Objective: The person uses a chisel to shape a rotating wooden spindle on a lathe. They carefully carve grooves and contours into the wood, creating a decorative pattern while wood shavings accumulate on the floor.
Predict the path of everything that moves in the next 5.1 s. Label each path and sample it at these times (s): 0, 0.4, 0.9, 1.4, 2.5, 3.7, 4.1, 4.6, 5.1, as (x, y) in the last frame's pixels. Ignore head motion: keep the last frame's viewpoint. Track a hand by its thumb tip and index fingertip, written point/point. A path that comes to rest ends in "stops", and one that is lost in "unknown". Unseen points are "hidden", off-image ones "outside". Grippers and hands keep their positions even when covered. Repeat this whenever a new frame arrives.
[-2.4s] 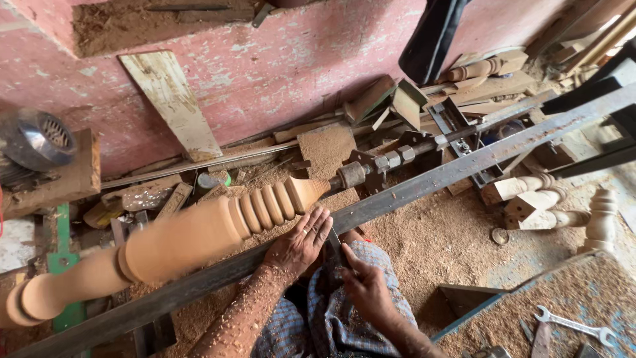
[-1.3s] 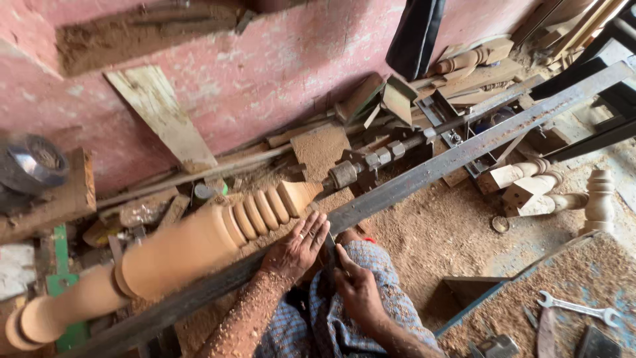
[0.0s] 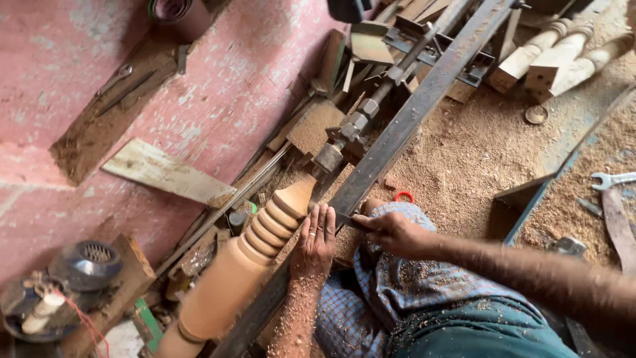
narrow flat steel chisel: (347, 220) (349, 208) (346, 221) (353, 208) (353, 219) (363, 209) (365, 207) (365, 197) (362, 209)
left hand: (329, 230)/(328, 206) (328, 232)/(329, 209) (331, 230)/(328, 207) (330, 230)/(332, 206) (334, 223)/(337, 202) (347, 216)/(344, 192) (342, 214)/(344, 190) (349, 212)/(340, 189) (341, 211)/(342, 188)
right hand: (374, 240)/(357, 221) (376, 215)/(353, 207) (373, 244)/(357, 223) (375, 214)/(353, 204) (369, 241)/(359, 217) (380, 222)/(366, 207) (379, 221)/(363, 205) (385, 203)/(366, 193) (379, 227)/(366, 209)

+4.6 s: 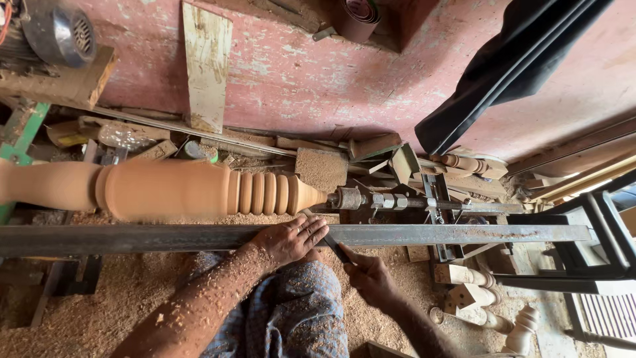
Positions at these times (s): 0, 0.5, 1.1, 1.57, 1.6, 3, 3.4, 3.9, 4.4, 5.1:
narrow flat steel chisel: (337, 250) (325, 256) (339, 249) (322, 260) (321, 261) (306, 246) (311, 246) (310, 246) (308, 251) (315, 252)
left hand: (314, 248)/(327, 227) (308, 242)/(327, 226) (315, 247)/(326, 226) (311, 246)/(324, 228) (310, 245)/(324, 228) (294, 231)/(311, 216) (297, 233)/(312, 218) (290, 232)/(306, 223) (293, 237)/(309, 221) (302, 240)/(316, 221)
right hand: (347, 268)/(339, 247) (325, 280)/(327, 258) (351, 265)/(342, 247) (322, 280)/(326, 258) (322, 280)/(326, 259) (306, 272)/(312, 249) (315, 271)/(317, 246) (320, 267)/(321, 245) (312, 269)/(319, 245) (317, 275)/(318, 253)

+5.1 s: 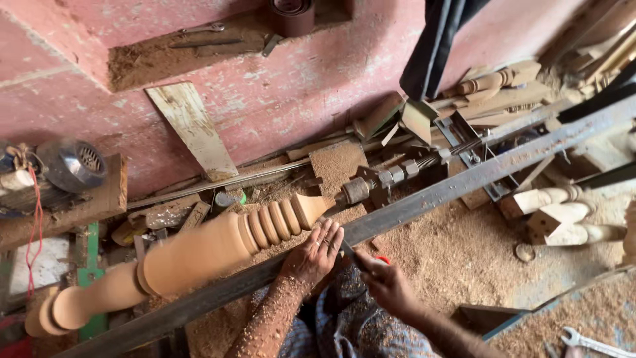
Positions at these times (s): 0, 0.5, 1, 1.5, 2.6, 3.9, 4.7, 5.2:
narrow flat steel chisel: (352, 255) (358, 252) (361, 244) (360, 251) (356, 249) (354, 251) (360, 245) (360, 244)
right hand: (363, 275)/(356, 254) (370, 269)/(362, 246) (377, 260)/(365, 245) (375, 268)/(364, 250) (362, 267)/(359, 245) (360, 272)/(359, 250) (371, 262)/(363, 241) (372, 259)/(361, 239)

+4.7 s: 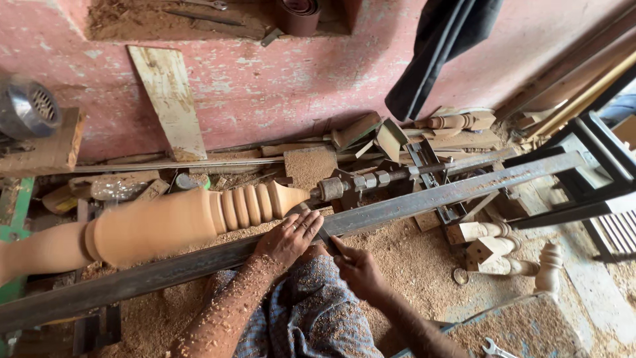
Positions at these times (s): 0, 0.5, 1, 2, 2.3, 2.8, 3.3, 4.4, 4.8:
narrow flat steel chisel: (329, 244) (329, 243) (321, 250) (313, 250) (316, 242) (317, 242) (305, 247) (302, 248) (309, 246)
left hand: (307, 233)/(320, 216) (307, 232)/(319, 217) (308, 234)/(316, 217) (300, 235)/(311, 216) (300, 235)/(309, 215) (296, 235)/(308, 215) (296, 238)/(306, 215) (296, 241)/(312, 214) (295, 244)/(312, 214)
right hand: (337, 261)/(331, 241) (338, 258)/(331, 238) (327, 266)/(325, 251) (315, 263)/(318, 240) (325, 259)/(316, 243) (326, 258)/(317, 237) (306, 267)/(310, 243) (300, 264)/(310, 245) (310, 262)/(313, 240)

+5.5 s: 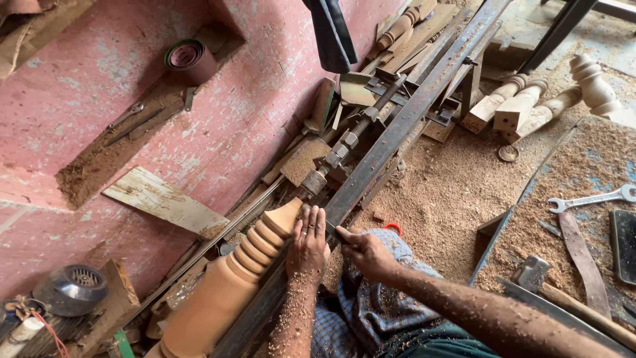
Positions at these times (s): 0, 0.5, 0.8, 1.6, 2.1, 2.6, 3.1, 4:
narrow flat steel chisel: (335, 232) (335, 219) (336, 221) (344, 226) (346, 214) (344, 227) (340, 215) (577, 324)
left hand: (323, 239)/(319, 207) (321, 231)/(315, 208) (322, 227)/(317, 208) (325, 227)/(320, 207) (327, 223)/(324, 206) (327, 224)/(322, 205) (325, 225)/(319, 197) (325, 289)/(319, 272)
right hand: (345, 249)/(337, 230) (354, 227)/(337, 216) (356, 231)/(340, 222) (359, 238)/(346, 223) (363, 219)/(345, 211) (357, 243)/(346, 227) (352, 228)/(343, 213) outside

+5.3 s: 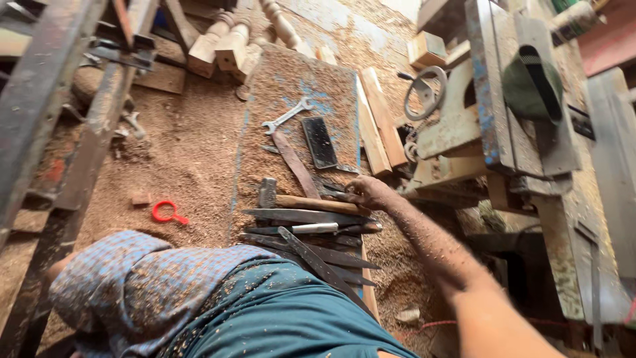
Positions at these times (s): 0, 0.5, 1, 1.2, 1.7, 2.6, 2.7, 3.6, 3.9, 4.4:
wide-bladed steel chisel: hidden hidden hidden (135, 284) (53, 353) outside outside outside outside outside
right hand: (347, 197)/(346, 188) (240, 209)/(227, 196) unknown

